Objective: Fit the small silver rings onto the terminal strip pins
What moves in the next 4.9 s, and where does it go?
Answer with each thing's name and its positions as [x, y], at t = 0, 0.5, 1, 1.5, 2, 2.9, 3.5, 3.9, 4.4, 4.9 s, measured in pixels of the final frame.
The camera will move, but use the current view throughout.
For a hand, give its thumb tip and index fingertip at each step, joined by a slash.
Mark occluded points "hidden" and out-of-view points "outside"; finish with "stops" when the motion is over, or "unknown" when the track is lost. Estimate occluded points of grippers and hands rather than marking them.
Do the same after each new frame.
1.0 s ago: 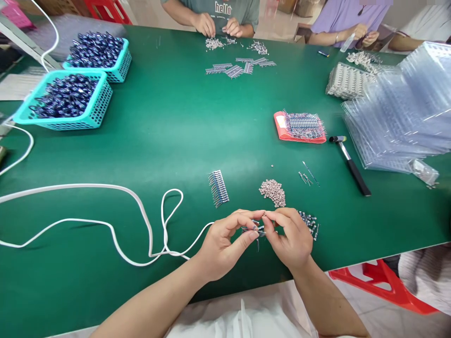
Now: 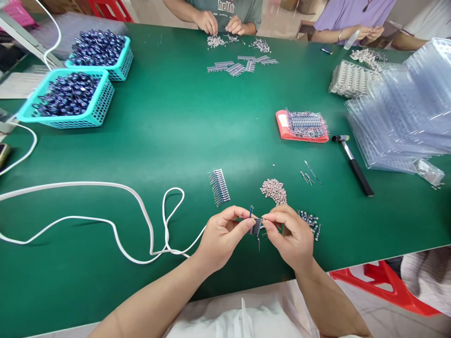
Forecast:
blue and silver terminal strip with pins: [255, 226] [254, 226] [254, 226] [252, 235] [253, 240] [251, 242] [249, 242] [251, 236] [253, 233] [246, 224]
left hand: [255, 219]/[251, 221] [253, 219]/[251, 221] [252, 220]/[252, 220] [253, 224]/[252, 227] [255, 227]/[254, 232] [257, 230]/[255, 236] [259, 225]/[252, 228] [257, 223]/[254, 223] [257, 223]/[256, 226] [248, 215]/[248, 222]
right hand: [267, 222]/[263, 221] [267, 222]/[262, 221] [266, 223]/[262, 222] [264, 228]/[261, 228] [264, 233]/[260, 231] [262, 235]/[259, 232] [265, 222]/[259, 228] [263, 222]/[261, 223] [264, 222]/[262, 225] [270, 217]/[264, 217]

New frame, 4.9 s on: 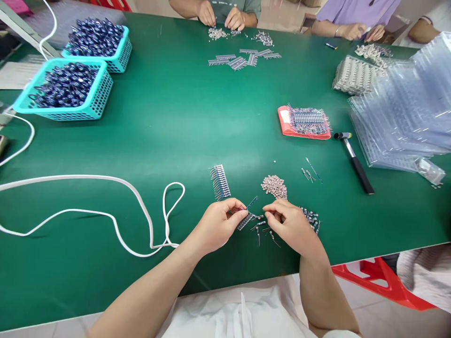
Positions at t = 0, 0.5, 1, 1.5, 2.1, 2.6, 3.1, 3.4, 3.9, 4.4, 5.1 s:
blue and silver terminal strip with pins: [246, 220] [247, 218] [246, 218] [254, 223] [257, 225] [258, 224] [257, 223] [257, 224] [257, 225] [256, 223] [251, 220]
left hand: [249, 211]/[248, 217] [250, 210]/[249, 214] [249, 210]/[249, 213] [254, 215]/[251, 218] [256, 219]/[255, 220] [255, 220]/[256, 221] [255, 218]/[254, 221] [255, 219]/[255, 220] [257, 219]/[256, 220] [254, 218]/[255, 219] [251, 212]/[249, 216]
right hand: [270, 213]/[264, 213] [271, 200]/[266, 196] [270, 201]/[267, 201] [266, 210]/[262, 207] [270, 211]/[267, 207] [268, 211]/[265, 207] [268, 213]/[265, 210] [267, 213]/[265, 210] [267, 213]/[266, 212] [265, 216]/[260, 212] [264, 217]/[259, 213]

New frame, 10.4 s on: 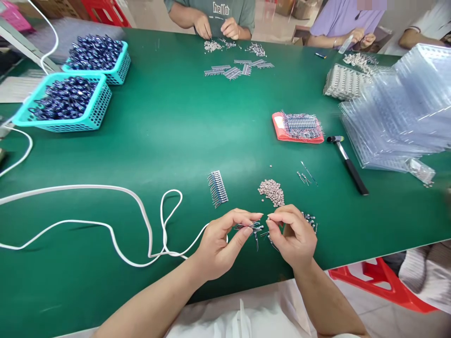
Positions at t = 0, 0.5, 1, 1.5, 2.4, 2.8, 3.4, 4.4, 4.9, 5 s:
right hand: [270, 223]/[270, 219] [268, 223]/[268, 220] [267, 222]/[264, 220] [268, 220]/[267, 219] [268, 222]/[268, 219] [268, 220]/[267, 217] [269, 221]/[266, 218] [267, 225]/[264, 223] stops

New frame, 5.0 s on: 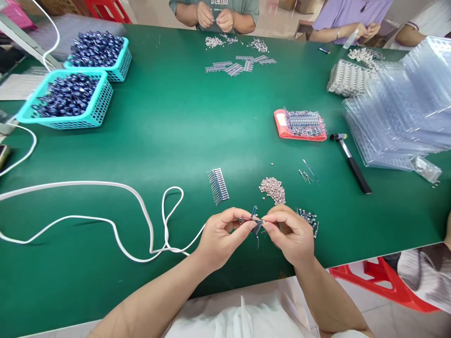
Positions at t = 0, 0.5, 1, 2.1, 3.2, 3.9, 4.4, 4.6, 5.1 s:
blue and silver terminal strip with pins: [256, 226] [254, 230] [253, 239] [253, 242] [252, 237] [244, 220] [246, 217] [251, 226] [249, 224]
left hand: [254, 223]/[253, 222] [254, 225]/[254, 230] [255, 230]/[254, 236] [254, 232]/[255, 240] [253, 232]/[253, 236] [247, 214]/[246, 219] [247, 214]/[247, 215] [252, 222]/[250, 223] [247, 216]/[245, 217]
right hand: [266, 224]/[263, 222] [263, 229]/[262, 229] [262, 236]/[261, 234] [260, 237]/[261, 236] [261, 231]/[262, 233] [268, 200]/[264, 201] [266, 203]/[263, 205] [264, 211]/[260, 211] [265, 214]/[260, 205]

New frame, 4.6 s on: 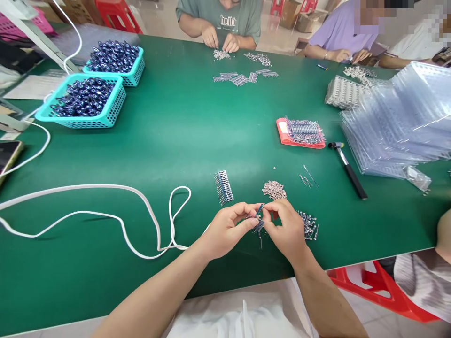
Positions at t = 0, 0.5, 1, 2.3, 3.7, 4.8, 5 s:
left hand: [258, 220]/[256, 221] [254, 214]/[252, 215] [253, 211]/[252, 213] [258, 220]/[257, 222] stops

